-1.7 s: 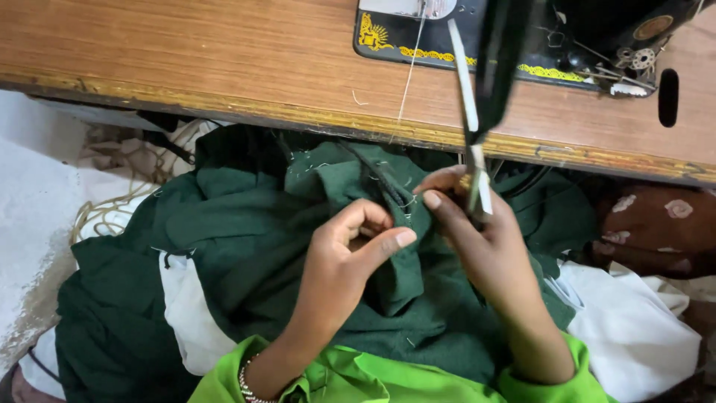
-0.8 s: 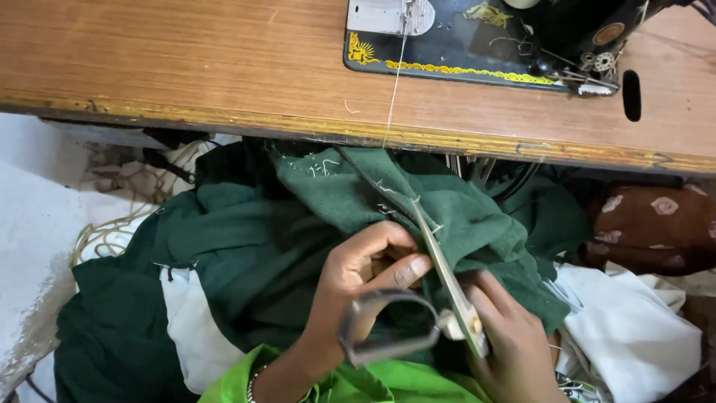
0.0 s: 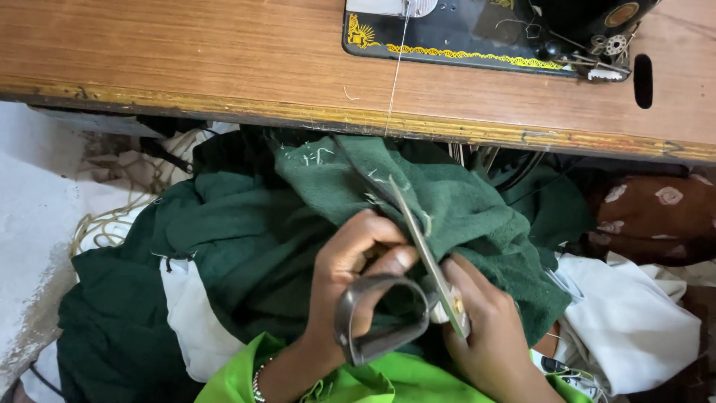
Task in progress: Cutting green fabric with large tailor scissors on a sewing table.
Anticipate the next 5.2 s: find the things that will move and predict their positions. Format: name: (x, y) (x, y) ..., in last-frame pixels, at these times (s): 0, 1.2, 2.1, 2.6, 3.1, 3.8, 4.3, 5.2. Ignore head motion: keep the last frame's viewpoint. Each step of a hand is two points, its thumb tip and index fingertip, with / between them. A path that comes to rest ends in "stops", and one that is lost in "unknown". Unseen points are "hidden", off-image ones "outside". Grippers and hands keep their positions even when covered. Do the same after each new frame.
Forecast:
large black-handled tailor scissors: (445, 300) (474, 283) (436, 294) (440, 283) (454, 191) (492, 185) (456, 306) (452, 299)
dark green fabric garment: (308, 237) (289, 243) (288, 244) (290, 245) (285, 247) (292, 239) (302, 250) (300, 251)
left hand: (410, 252)/(405, 257) (375, 218)/(380, 218) (376, 244)/(379, 241) (368, 230)/(374, 223) (360, 215)/(367, 217) (397, 229)/(401, 226) (414, 250)/(419, 243) (399, 245)/(411, 222)
right hand: (451, 307)/(445, 304) (457, 285)/(446, 301) (434, 283)/(446, 299) (426, 284)/(429, 296) (413, 221)/(411, 209) (461, 199)/(451, 180) (471, 312)/(445, 287) (456, 303)/(438, 303)

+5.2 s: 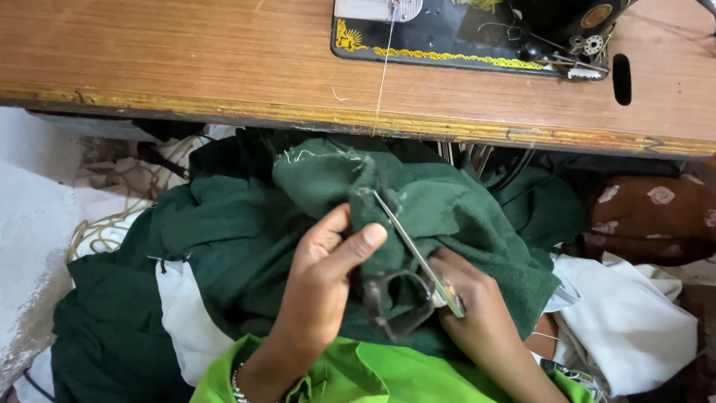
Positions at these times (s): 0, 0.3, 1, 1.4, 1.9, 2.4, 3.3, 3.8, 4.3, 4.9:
large black-handled tailor scissors: (442, 291) (494, 286) (442, 295) (436, 290) (440, 290) (468, 214) (500, 192) (561, 232) (452, 303) (445, 288)
left hand: (385, 233)/(398, 213) (387, 226)/(392, 218) (389, 233)/(407, 217) (396, 242)/(407, 234) (397, 250)/(415, 242) (390, 236)/(398, 225) (405, 239)/(411, 223) (394, 238)/(410, 231) (403, 260)/(415, 246) (405, 267)/(418, 250)
right hand: (446, 295)/(428, 295) (443, 280)/(436, 309) (445, 301)/(438, 309) (444, 299)/(428, 295) (427, 295)/(433, 304) (429, 232)/(422, 200) (438, 211)/(438, 206) (493, 233)/(475, 223) (460, 315)/(440, 307) (422, 293)/(434, 310)

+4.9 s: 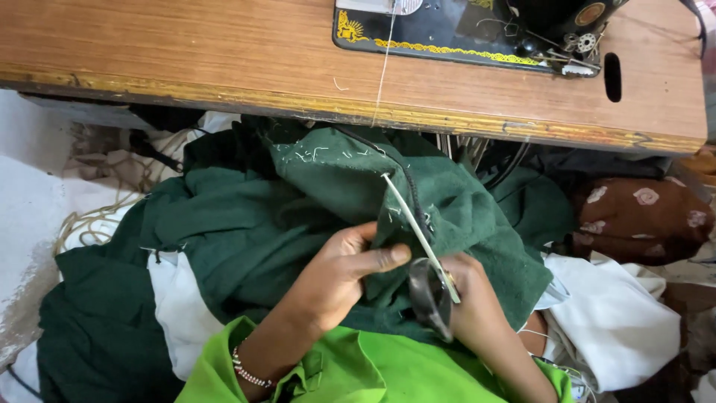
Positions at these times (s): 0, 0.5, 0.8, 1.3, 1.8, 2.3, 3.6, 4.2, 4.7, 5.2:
large black-handled tailor scissors: (442, 278) (539, 220) (483, 171) (504, 172) (458, 296) (461, 306) (448, 278) (474, 165) (458, 312) (449, 304)
dark green fabric garment: (302, 229) (289, 231) (292, 227) (289, 220) (294, 229) (294, 228) (296, 227) (284, 222) (279, 220) (282, 233)
left hand: (406, 254)/(418, 239) (386, 219)/(392, 193) (378, 207)/(385, 189) (402, 220)/(399, 200) (402, 236)/(412, 222) (401, 242)/(410, 228) (407, 248)/(418, 227) (375, 225)/(383, 199) (363, 222)/(380, 215) (365, 239)/(374, 231)
right hand: (419, 284)/(432, 299) (473, 219)/(466, 173) (448, 200)/(438, 197) (470, 188)/(458, 165) (467, 295)/(459, 295) (452, 294)/(448, 311) (435, 281)/(447, 296) (427, 191)/(424, 174) (465, 304)/(452, 314) (449, 302)/(441, 307)

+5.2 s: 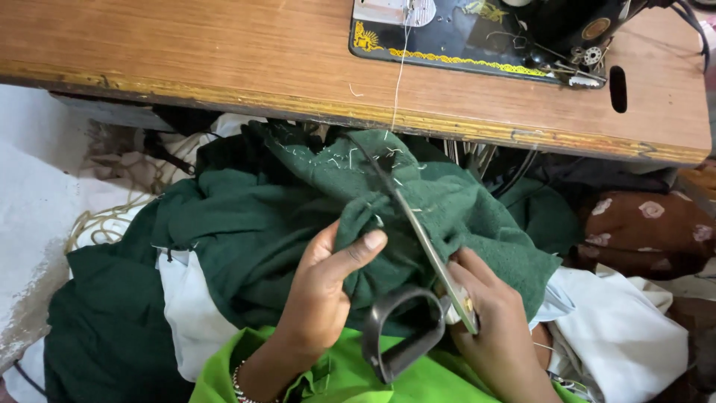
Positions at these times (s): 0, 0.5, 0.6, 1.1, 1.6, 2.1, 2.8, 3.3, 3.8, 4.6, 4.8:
large black-handled tailor scissors: (459, 302) (521, 266) (537, 246) (449, 205) (476, 226) (481, 331) (469, 317) (443, 292) (443, 317) (485, 226) (515, 234)
dark green fabric garment: (300, 226) (301, 225) (302, 223) (327, 229) (298, 230) (312, 230) (321, 234) (316, 234) (308, 233) (314, 232) (317, 232)
left hand: (380, 234)/(388, 227) (391, 225)/(403, 204) (391, 225)/(401, 199) (334, 144)/(326, 131) (414, 233)/(409, 225) (436, 246)/(440, 247) (439, 256)/(443, 250) (412, 243)/(419, 231) (393, 225)/(396, 222) (429, 250)/(408, 216) (426, 238)/(411, 229)
right hand: (459, 301)/(451, 305) (482, 257)/(468, 268) (489, 239)/(472, 237) (413, 227)/(416, 230) (425, 246)/(434, 247) (459, 344)/(461, 322) (446, 328)/(456, 312) (423, 309)/(421, 290) (423, 327)/(424, 302) (434, 254)/(444, 240) (447, 240)/(467, 238)

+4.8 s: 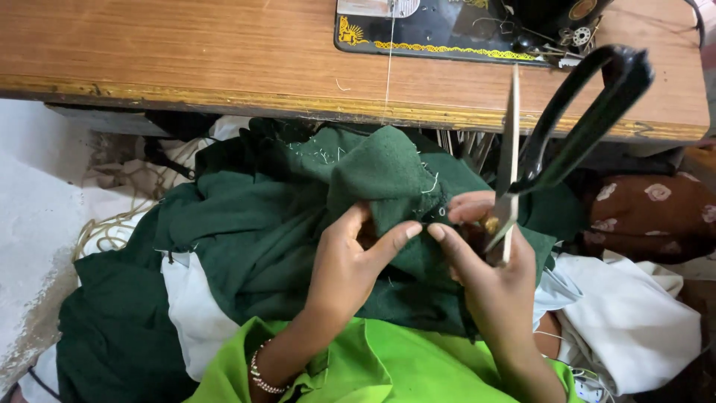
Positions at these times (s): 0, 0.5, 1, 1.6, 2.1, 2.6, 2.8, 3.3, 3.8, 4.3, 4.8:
large black-handled tailor scissors: (503, 218) (546, 230) (468, 307) (445, 273) (452, 262) (450, 298) (453, 300) (464, 290) (446, 290) (440, 287) (437, 259)
left hand: (416, 228)/(401, 220) (415, 235)/(413, 221) (422, 237)/(426, 224) (425, 247)/(420, 244) (420, 258)/(406, 252) (397, 227)/(397, 204) (396, 228)/(392, 203) (410, 223)/(396, 198) (413, 222)/(401, 191) (409, 232)/(398, 197) (406, 234)/(389, 210)
right hand: (436, 229)/(456, 225) (505, 239)/(471, 246) (450, 310)/(445, 319) (456, 295)/(457, 280) (457, 284)/(460, 279) (445, 291)/(451, 292) (448, 292)/(450, 291) (457, 301)/(449, 289) (450, 307)/(441, 290) (444, 297)/(443, 286) (446, 278)/(442, 263)

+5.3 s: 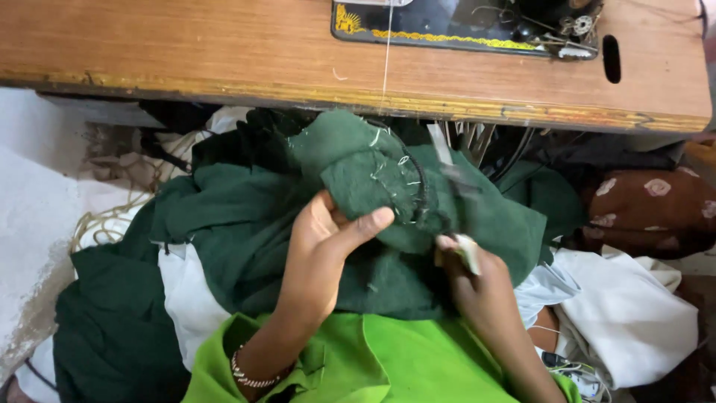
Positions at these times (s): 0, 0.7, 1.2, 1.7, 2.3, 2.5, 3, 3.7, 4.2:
large black-handled tailor scissors: (465, 241) (449, 295) (453, 285) (473, 273) (502, 182) (508, 179) (514, 287) (466, 272) (464, 263)
dark green fabric garment: (284, 218) (289, 219) (286, 216) (287, 217) (293, 212) (288, 207) (308, 205) (312, 216) (313, 215)
left hand: (388, 211)/(379, 184) (383, 222)/(378, 192) (378, 218)/(383, 188) (370, 199)/(370, 179) (391, 136)/(371, 129) (398, 182)/(372, 173) (429, 199)/(420, 204) (440, 234)/(429, 245) (436, 227)/(429, 236)
right hand: (451, 254)/(440, 258) (446, 290)/(452, 284) (447, 263)/(450, 268) (463, 279)/(449, 258) (447, 203)/(444, 195) (454, 195)/(451, 190) (512, 282)/(488, 274) (459, 272)/(461, 270) (437, 256)/(437, 264)

